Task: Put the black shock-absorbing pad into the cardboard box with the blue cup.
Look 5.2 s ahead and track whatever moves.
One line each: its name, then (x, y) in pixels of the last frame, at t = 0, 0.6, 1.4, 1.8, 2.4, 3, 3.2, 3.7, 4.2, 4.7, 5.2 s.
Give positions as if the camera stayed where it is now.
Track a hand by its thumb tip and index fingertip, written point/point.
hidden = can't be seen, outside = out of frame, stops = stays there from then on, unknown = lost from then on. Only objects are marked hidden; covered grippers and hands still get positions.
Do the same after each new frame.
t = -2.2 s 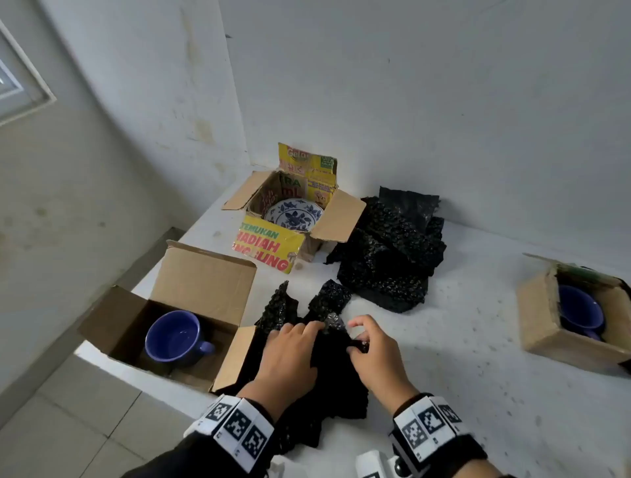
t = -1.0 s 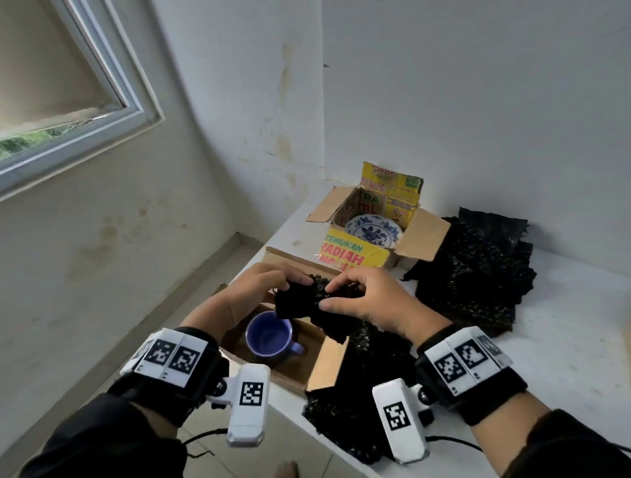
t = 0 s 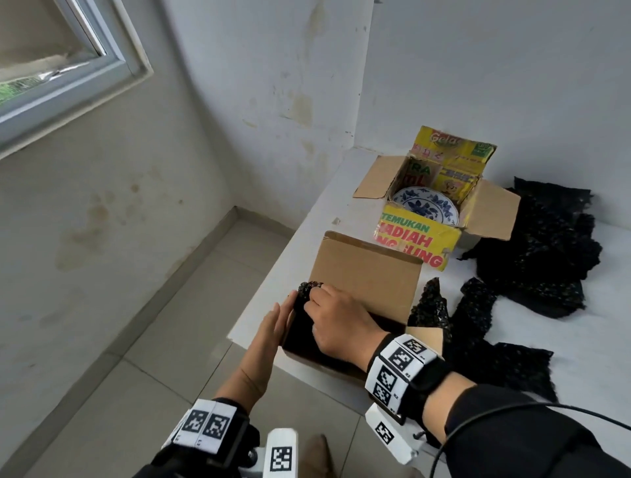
black bubble-wrap pad: (304, 313) (296, 332) (298, 321) hidden hidden hidden hidden hidden hidden hidden hidden
black bubble-wrap pad: (518, 367) (518, 367) (518, 367) (518, 367) (528, 371) (565, 368) (582, 361) (427, 308) (374, 338) (383, 338) (387, 338)
right hand: (317, 328)/(316, 327) (311, 325)/(304, 320) (292, 337)/(310, 332) (385, 330)/(374, 330) (520, 386)/(510, 341) (565, 368)/(567, 358) (576, 365)/(597, 359) (468, 325)/(438, 312) (374, 355)/(377, 335) (361, 367)/(370, 312) (470, 350)/(453, 335)

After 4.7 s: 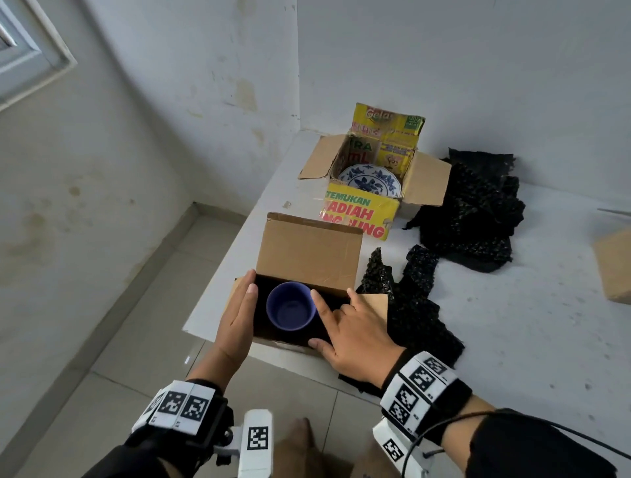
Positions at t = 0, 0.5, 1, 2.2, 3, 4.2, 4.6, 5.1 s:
black bubble-wrap pad: (442, 343) (442, 346) (443, 349) (383, 269) (332, 300) stops
left hand: (252, 284)/(255, 269) (355, 292)/(342, 253) (427, 353)/(437, 311) (334, 257)/(341, 242) (254, 303)/(247, 282) (225, 294)/(249, 283) (264, 287)/(264, 269) (449, 350)/(458, 309)
right hand: (310, 337)/(315, 285) (403, 307)/(391, 296) (431, 369)/(420, 323) (400, 264)/(387, 263) (339, 318)/(336, 314) (300, 325)/(303, 279) (354, 296)/(351, 273) (412, 348)/(397, 310)

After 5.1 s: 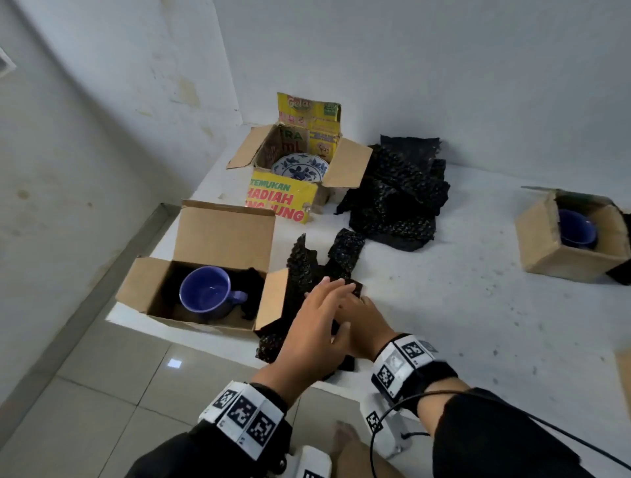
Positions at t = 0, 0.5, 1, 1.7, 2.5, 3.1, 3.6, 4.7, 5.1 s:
black bubble-wrap pad: (304, 268) (324, 286) (357, 276) (329, 210) (226, 294) (210, 317) (203, 310) (222, 318) (213, 317)
left hand: (345, 321)/(353, 282) (334, 316)/(328, 281) (346, 285)/(348, 251) (294, 214)/(312, 206) (187, 289)/(204, 280) (154, 272)/(165, 256) (131, 271)/(165, 265) (136, 274)/(174, 266) (138, 278)/(172, 266)
right hand: (327, 325)/(315, 290) (344, 326)/(351, 297) (373, 270)/(366, 257) (348, 201)/(360, 183) (242, 289)/(240, 280) (254, 327)/(249, 328) (209, 307)/(197, 297) (226, 326)/(224, 324) (202, 320)/(230, 330)

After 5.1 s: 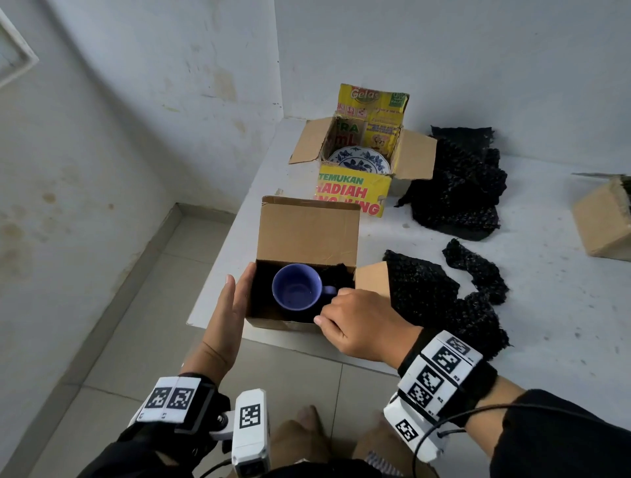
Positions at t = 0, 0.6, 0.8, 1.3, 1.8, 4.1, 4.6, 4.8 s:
black bubble-wrap pad: (301, 314) (315, 312) stops
black bubble-wrap pad: (480, 323) (480, 323) (484, 331) (491, 348) (503, 296) (257, 288) (256, 295) (257, 297)
left hand: (234, 278)/(257, 265) (250, 266)/(259, 261) (274, 260)/(275, 249) (492, 327)/(491, 291) (481, 301)/(478, 288) (227, 265)/(248, 255) (233, 258)/(255, 254) (226, 260)/(251, 258)
right hand: (316, 318)/(334, 326) (328, 310)/(323, 276) (380, 282)/(366, 265) (482, 350)/(455, 297) (513, 296)/(501, 288) (256, 297)/(279, 299) (276, 307)/(278, 306) (262, 305)/(268, 305)

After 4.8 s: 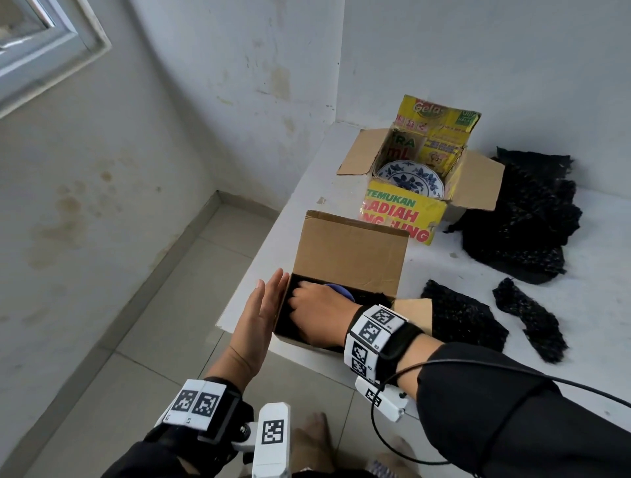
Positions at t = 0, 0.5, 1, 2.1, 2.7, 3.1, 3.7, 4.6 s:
narrow black bubble-wrap strip: (530, 317) (530, 317) (522, 302) (530, 284) (369, 279) (365, 302) (369, 306) (387, 314)
left hand: (263, 275)/(287, 272) (327, 268)/(320, 244) (537, 342)/(544, 309) (526, 276)/(535, 270) (323, 275)/(319, 259) (291, 285)/(292, 272) (276, 282)/(291, 274) (362, 301)/(339, 264)
right hand: (292, 322)/(298, 321) (353, 304)/(352, 309) (531, 328)/(516, 319) (553, 291)/(544, 282) (403, 290)/(386, 288) (384, 319)/(381, 327) (349, 336)/(373, 322) (427, 323)/(417, 292)

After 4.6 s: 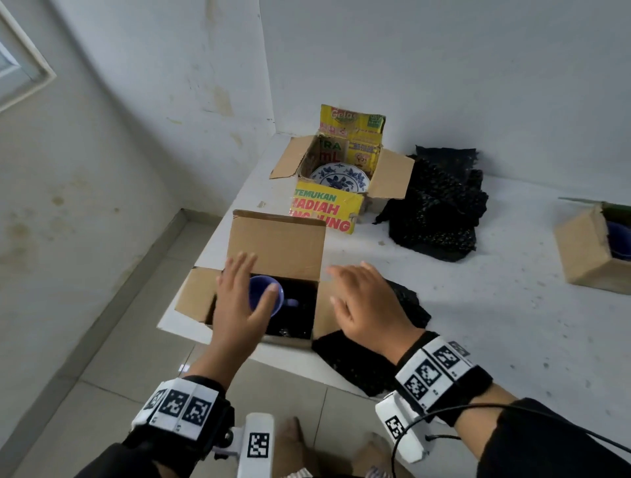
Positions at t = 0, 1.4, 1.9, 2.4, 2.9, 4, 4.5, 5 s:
black bubble-wrap pad: (406, 306) (412, 278) (277, 294) (280, 324) (266, 325) (223, 310) (231, 316) (231, 316)
blue cup: (265, 296) (265, 296) (265, 296) (265, 296) (265, 296) (265, 296) (251, 297) (251, 297)
left hand: (275, 283)/(257, 253) (387, 267)/(407, 261) (256, 294)/(269, 278) (210, 283)/(227, 273) (204, 285)/(224, 276) (193, 288)/(222, 282) (199, 288)/(220, 280) (217, 285)/(224, 269)
right hand: (334, 298)/(328, 272) (405, 292)/(408, 250) (311, 295)/(292, 294) (291, 320)/(296, 326) (266, 338)/(290, 339) (209, 318)/(232, 299) (250, 314)/(260, 289) (263, 317)/(272, 283)

